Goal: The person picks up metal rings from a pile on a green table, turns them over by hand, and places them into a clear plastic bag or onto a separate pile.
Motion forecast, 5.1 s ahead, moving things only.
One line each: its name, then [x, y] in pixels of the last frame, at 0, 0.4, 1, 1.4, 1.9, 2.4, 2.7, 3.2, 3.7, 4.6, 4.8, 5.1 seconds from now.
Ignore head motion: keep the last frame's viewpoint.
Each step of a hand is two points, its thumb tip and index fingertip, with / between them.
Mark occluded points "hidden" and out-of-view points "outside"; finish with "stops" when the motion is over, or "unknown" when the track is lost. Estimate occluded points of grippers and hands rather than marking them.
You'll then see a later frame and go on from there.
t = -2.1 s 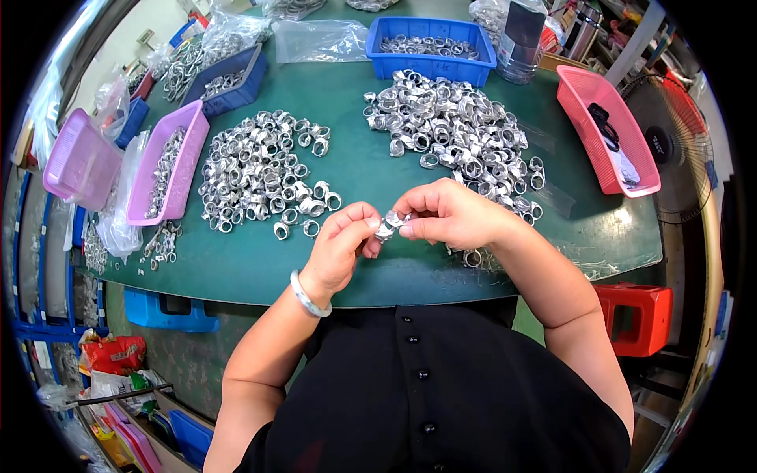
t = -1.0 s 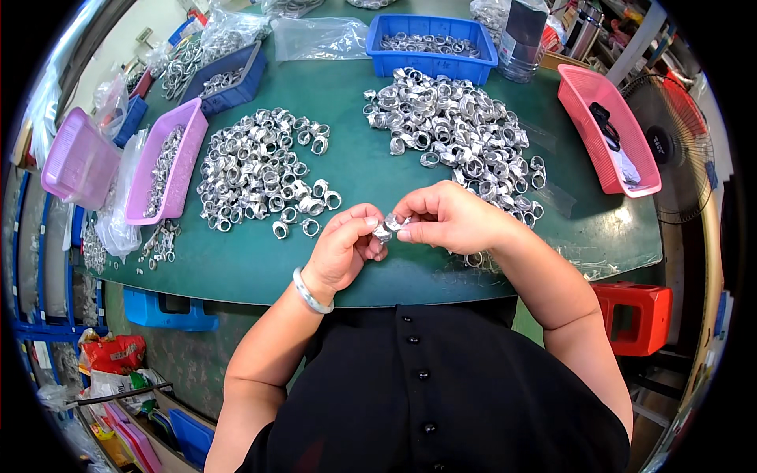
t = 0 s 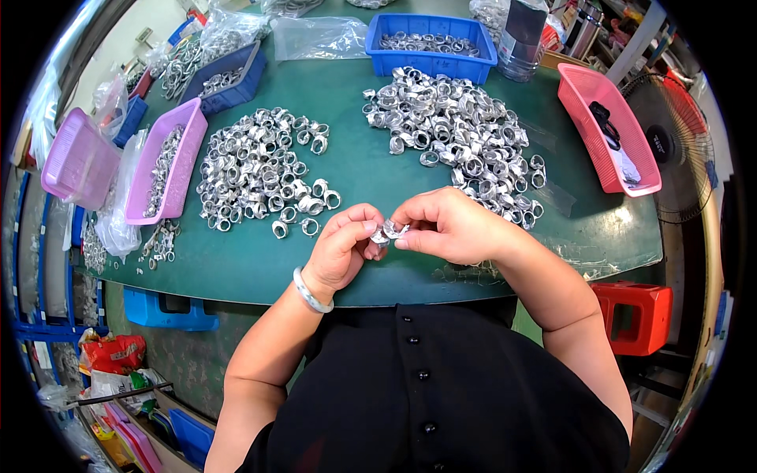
silver metal ring: [379, 236] [379, 237] [379, 236] [380, 235] [381, 236] [382, 239] [384, 241] [387, 244] [389, 244] [394, 247] stops
right hand: [402, 244]/[395, 233] [402, 244]/[396, 233] [402, 241]/[396, 230] [402, 242]/[396, 231] [403, 242]/[395, 235] [406, 243]/[397, 235] [408, 248]/[399, 237] [412, 251]/[401, 239] [413, 252]/[399, 241] stops

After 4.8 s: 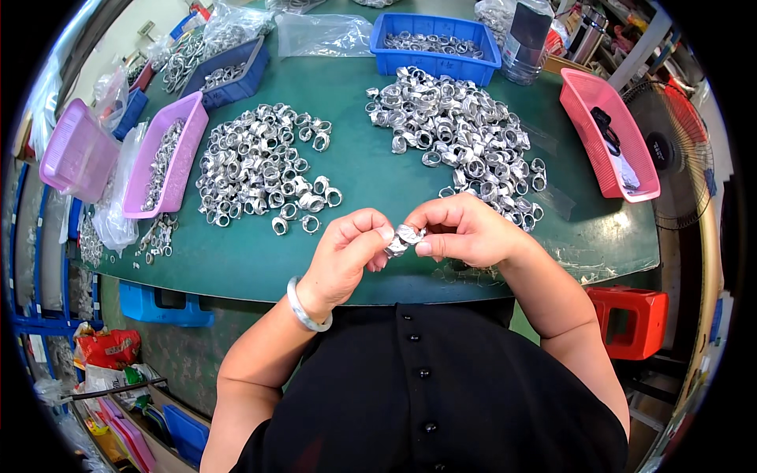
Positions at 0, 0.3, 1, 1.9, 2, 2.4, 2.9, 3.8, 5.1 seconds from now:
silver metal ring: [396, 246] [396, 246] [398, 249] [395, 248] [394, 249] [393, 248] [390, 244] [383, 225] [377, 240]
right hand: [417, 248]/[406, 241] [420, 253]/[404, 239] [419, 251]/[406, 245] [419, 253]/[406, 243] [417, 253]/[404, 242] [417, 250]/[405, 239] [418, 244]/[418, 233] [409, 252]/[409, 222] [407, 256]/[403, 229]

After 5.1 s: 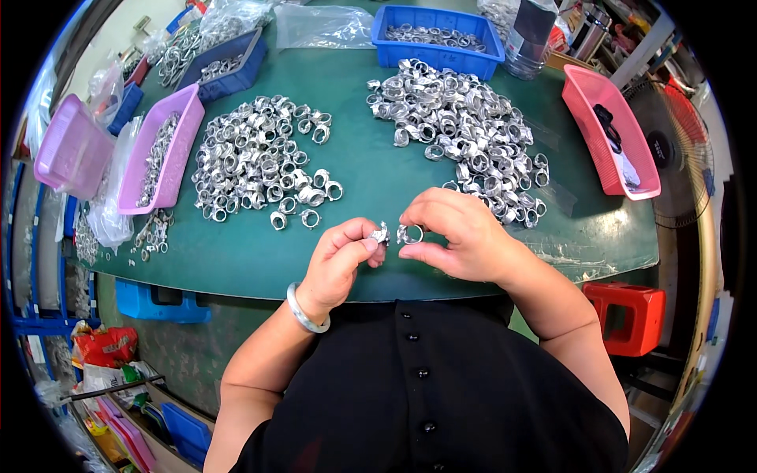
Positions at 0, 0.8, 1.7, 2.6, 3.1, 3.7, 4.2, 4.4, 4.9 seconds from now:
silver metal ring: [380, 235] [382, 245] [382, 231] [392, 226] [397, 228] [399, 229] [400, 229] [399, 228] [394, 224]
left hand: [371, 239]/[378, 249] [378, 252]/[376, 259] [383, 240]/[382, 238] [388, 237]/[384, 232] [391, 239]/[392, 234] [393, 240]/[393, 236] [394, 240]/[395, 234] [393, 240]/[394, 234] [389, 236]/[388, 235]
right hand: [411, 251]/[408, 224] [412, 245]/[400, 220] [422, 225]/[404, 221] [415, 230]/[401, 233] [410, 241]/[398, 240] [412, 241]/[396, 237] [414, 241]/[398, 238] [413, 241]/[398, 238] [415, 235]/[399, 230]

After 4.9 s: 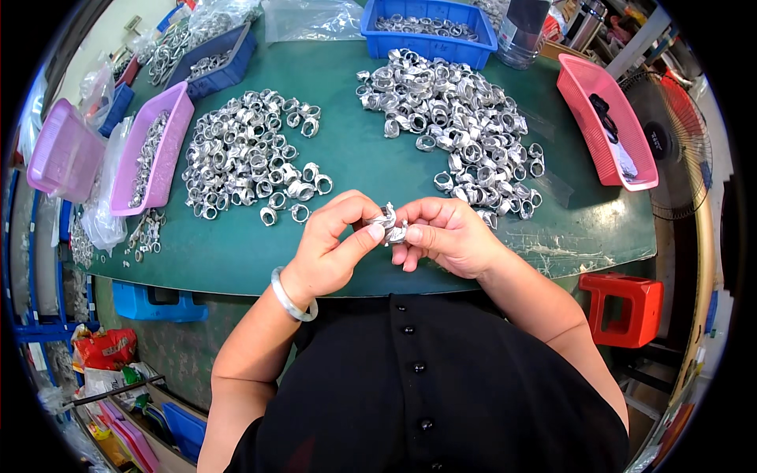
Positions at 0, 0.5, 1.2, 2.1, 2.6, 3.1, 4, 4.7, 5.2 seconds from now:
silver metal ring: [396, 234] [397, 236] [398, 239] [396, 242] hidden hidden [399, 240] [411, 232] [348, 215]

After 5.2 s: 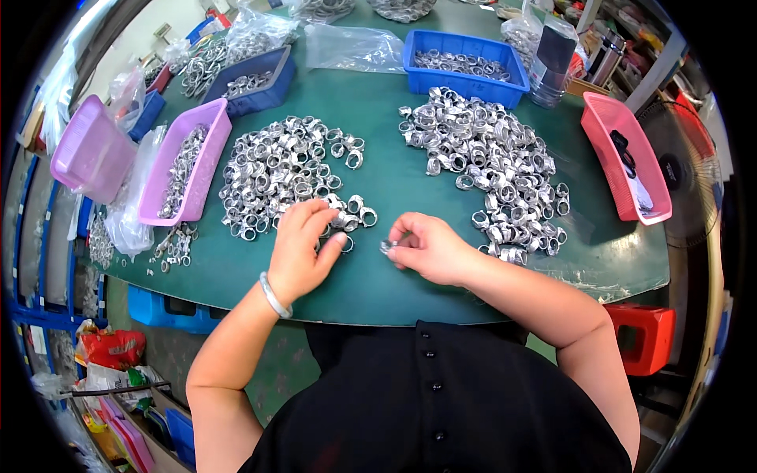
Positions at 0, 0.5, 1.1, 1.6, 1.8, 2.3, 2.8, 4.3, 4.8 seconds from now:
silver metal ring: hidden [431, 169] [415, 179] [408, 195] [411, 199] [416, 195] [412, 195] stops
left hand: [341, 239]/[336, 213] [369, 224]/[374, 199] [415, 200]/[407, 177] [404, 208]/[397, 193] [405, 213]/[399, 197] [407, 217]/[400, 198] [412, 217]/[404, 204] [393, 198]/[396, 198] [395, 198]/[399, 195]
right hand: [389, 257]/[391, 245] [444, 172]/[430, 158] [420, 183]/[413, 175] [414, 200]/[406, 189] [415, 202]/[405, 192] [418, 194]/[408, 193] [419, 190]/[406, 197] [408, 203]/[396, 212] [408, 204]/[396, 205]

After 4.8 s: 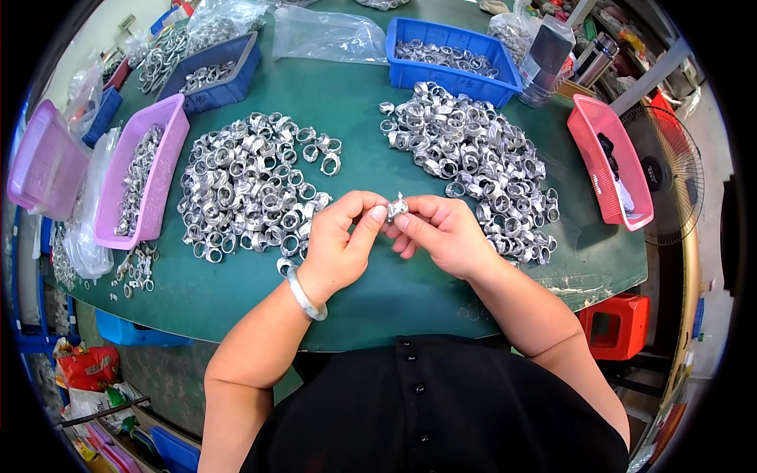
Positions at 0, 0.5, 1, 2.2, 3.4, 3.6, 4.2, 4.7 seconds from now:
silver metal ring: hidden hidden hidden hidden hidden [392, 184] [376, 213] [375, 207]
left hand: [384, 213]/[388, 209] [398, 236]/[386, 187] [392, 233]/[388, 188] [356, 215]/[349, 187] [361, 217]/[354, 189] [364, 215]/[359, 183] [385, 232]/[381, 203] [383, 227]/[386, 198]
right hand: [398, 219]/[383, 218] [406, 222]/[396, 198] [409, 223]/[396, 194] [429, 186]/[415, 163] [411, 182]/[402, 162] [402, 191]/[396, 175] [402, 233]/[405, 225] [399, 232]/[399, 217]

